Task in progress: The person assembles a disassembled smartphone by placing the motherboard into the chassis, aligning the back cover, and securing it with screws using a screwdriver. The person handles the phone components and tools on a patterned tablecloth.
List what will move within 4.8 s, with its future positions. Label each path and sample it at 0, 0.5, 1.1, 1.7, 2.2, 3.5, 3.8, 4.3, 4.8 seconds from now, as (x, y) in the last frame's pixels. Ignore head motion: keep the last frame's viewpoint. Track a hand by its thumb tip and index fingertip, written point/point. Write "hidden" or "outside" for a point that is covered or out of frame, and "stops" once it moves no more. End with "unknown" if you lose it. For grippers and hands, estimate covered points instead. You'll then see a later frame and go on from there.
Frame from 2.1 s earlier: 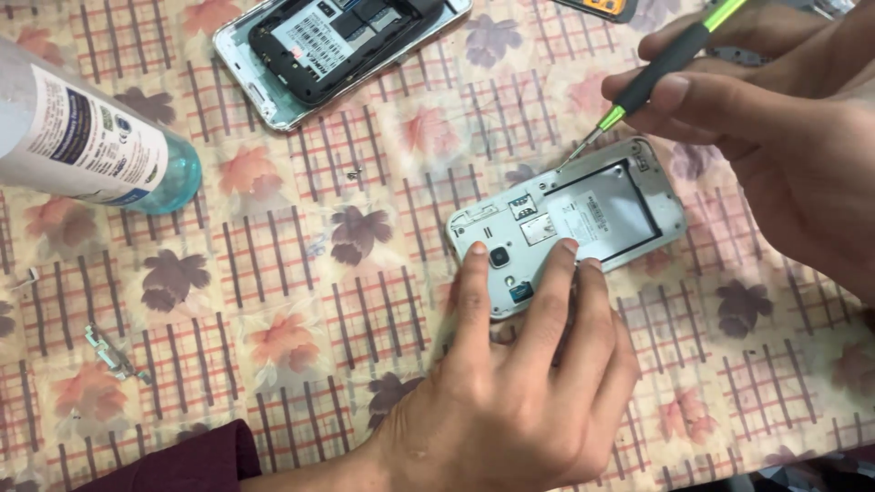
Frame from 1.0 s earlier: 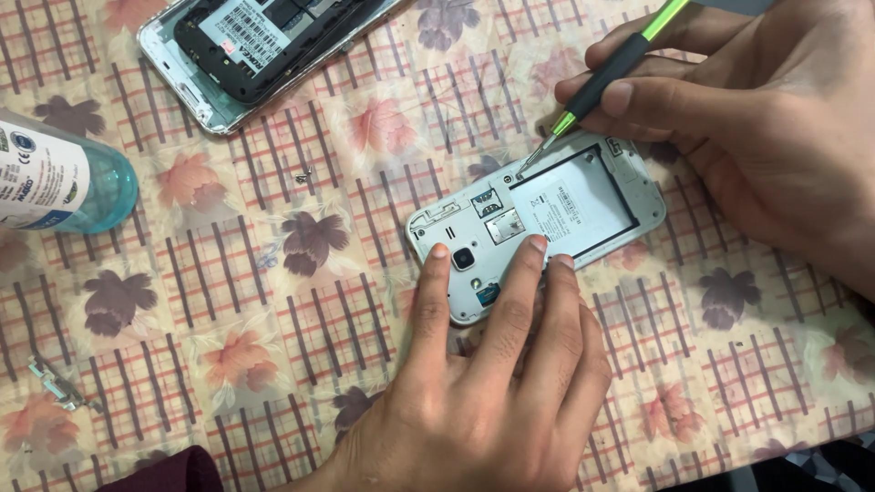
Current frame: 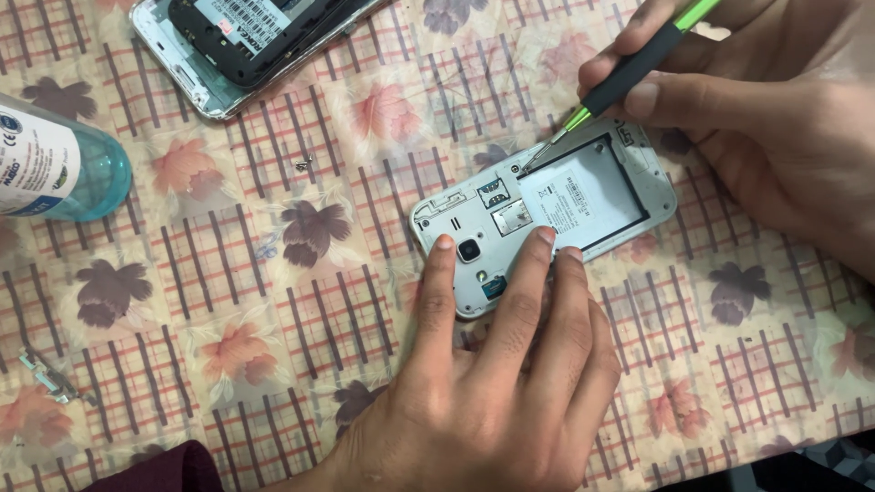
green and black screwdriver: (633, 68) (646, 63) (639, 73) (641, 73) (638, 72) (635, 77) (645, 70) (656, 97) (651, 105)
left hand: (580, 346)/(557, 312) (530, 213)/(505, 118) (512, 224)/(501, 155) (521, 213)/(522, 161) (522, 215)/(520, 154) (524, 215)/(524, 162) (520, 196)/(521, 167) stops
right hand: (641, 86)/(638, 46) (658, 84)/(645, 37) (649, 87)/(639, 49) (648, 90)/(634, 58) (642, 85)/(627, 58) (643, 91)/(626, 60) (663, 93)/(636, 77) (646, 126)/(635, 80) (637, 126)/(641, 76)

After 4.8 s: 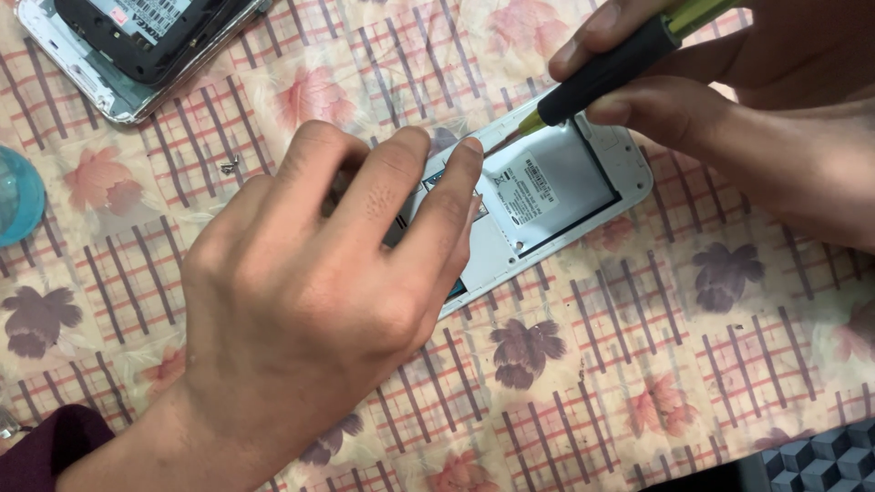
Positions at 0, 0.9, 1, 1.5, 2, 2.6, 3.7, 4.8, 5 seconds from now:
green and black screwdriver: (608, 71) (608, 81) (611, 77) (607, 87) (620, 69) (613, 48) (615, 51) (480, 105) (486, 115)
left hand: (455, 185)/(463, 154) (455, 189)/(457, 159) (457, 189)/(460, 159) (455, 187)/(457, 158) (452, 177)/(448, 134) (455, 183)/(450, 125) (457, 185)/(450, 153) (440, 198)/(425, 172) (451, 208)/(423, 153)
right hand: (595, 97)/(595, 37) (608, 121)/(594, 56) (605, 113)/(589, 48) (623, 127)/(606, 65) (613, 111)/(603, 39) (600, 95)/(588, 29) (590, 90)/(570, 33) (514, 181)/(511, 26) (507, 188)/(514, 20)

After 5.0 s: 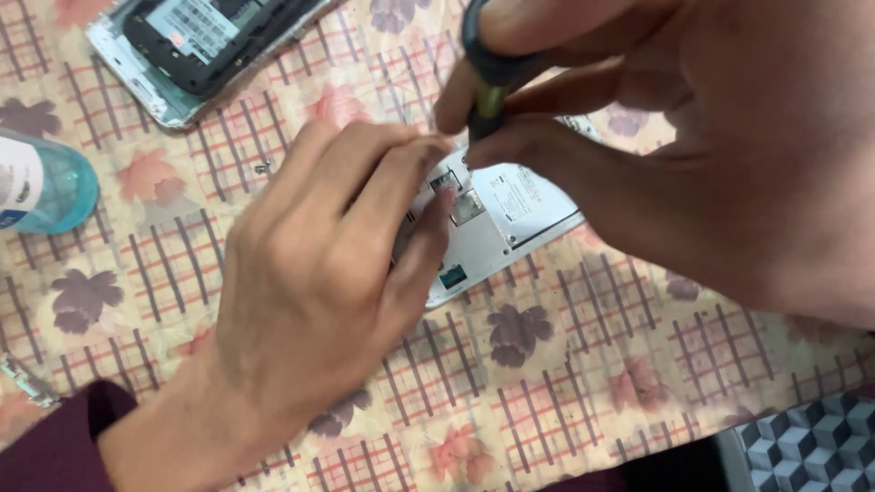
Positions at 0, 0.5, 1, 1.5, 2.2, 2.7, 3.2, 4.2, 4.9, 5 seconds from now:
green and black screwdriver: (485, 112) (481, 102) (493, 92) (485, 54) (232, 57) (565, 15) (635, 8) (639, 12) (628, 15) (626, 24)
left hand: (454, 195)/(433, 148) (451, 320)/(427, 234) (452, 321)/(429, 232) (481, 306)/(466, 291) (447, 318)/(441, 298) (450, 328)/(448, 312) (453, 320)/(458, 296) (456, 319)/(462, 302) (454, 313)/(456, 301) (450, 313)/(456, 297)
right hand: (501, 174)/(507, 40) (541, 157)/(565, 82) (440, 149)/outside (527, 125)/(524, 60) (277, 91)/(274, 17) outside outside/(623, 11) (657, 3)/(641, 11) (616, 49)/(601, 40) (605, 89)/(610, 69)

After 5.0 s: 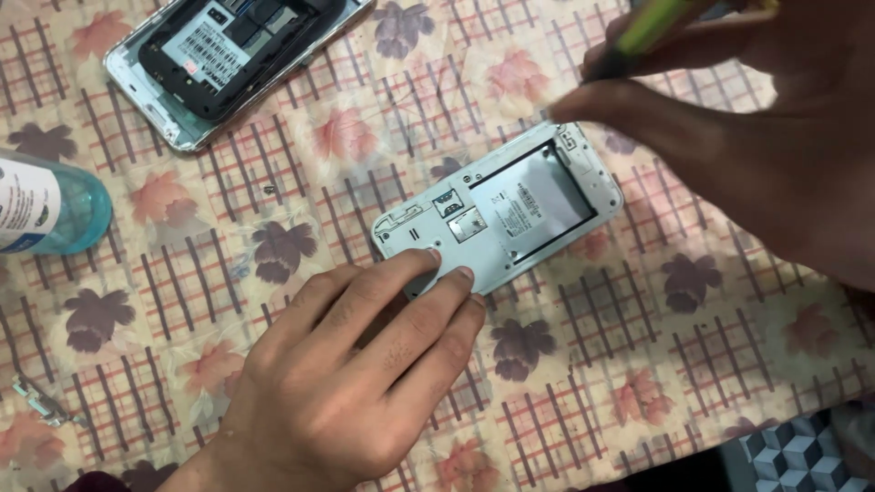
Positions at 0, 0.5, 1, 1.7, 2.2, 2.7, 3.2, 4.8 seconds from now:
green and black screwdriver: (622, 52) (584, 46) (593, 65) (606, 33) (593, 60) (590, 65) (595, 40) hidden
right hand: (603, 112)/(607, 93) (525, 78)/(536, 55) (588, 102)/(598, 59) (612, 96)/(648, 31) (569, 109)/(590, 40) (557, 102)/(573, 55) (585, 95)/(599, 34) unknown

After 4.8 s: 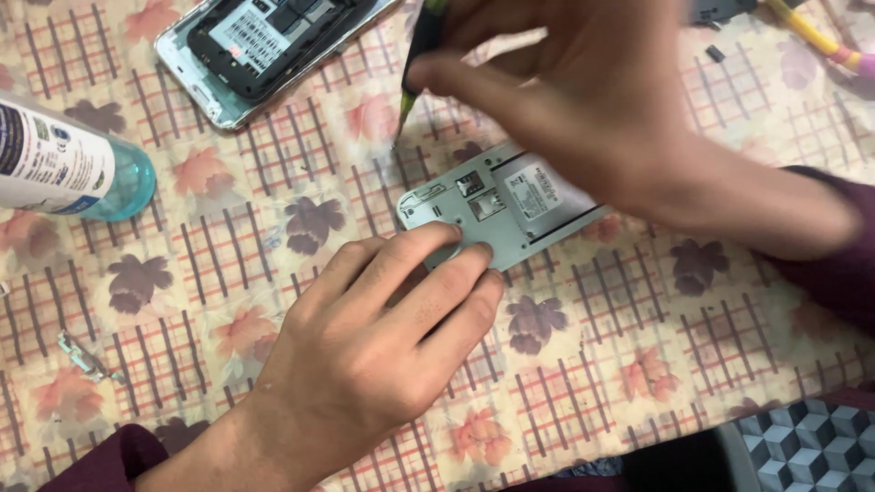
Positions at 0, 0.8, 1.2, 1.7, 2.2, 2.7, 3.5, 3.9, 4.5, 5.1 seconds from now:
green and black screwdriver: hidden (447, 54) (484, 34) (711, 66) (691, 85) (693, 87) (684, 65) (679, 68) stops

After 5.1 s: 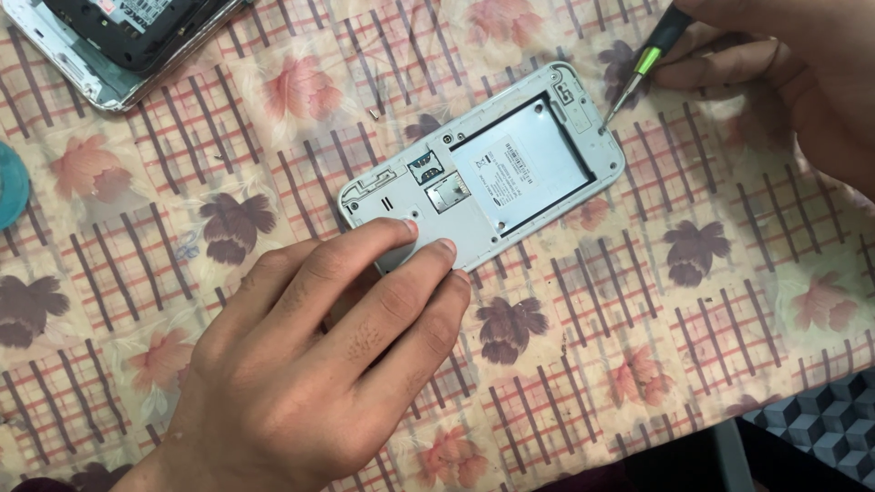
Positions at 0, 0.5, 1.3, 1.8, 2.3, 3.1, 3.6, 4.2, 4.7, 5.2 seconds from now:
green and black screwdriver: (674, 21) (560, 121) (562, 109) (564, 109) (566, 106) (568, 105) (570, 103) (587, 94) (585, 117) (547, 222)
right hand: (703, 14)/(679, 52) (575, 110)/(588, 120) (567, 102)/(579, 118) (561, 107)/(563, 120) (579, 115)/(565, 139) (572, 110)/(554, 126) (575, 107)/(551, 128) (566, 100)/(552, 129) (592, 148)/(580, 145) (509, 267)/(498, 152)

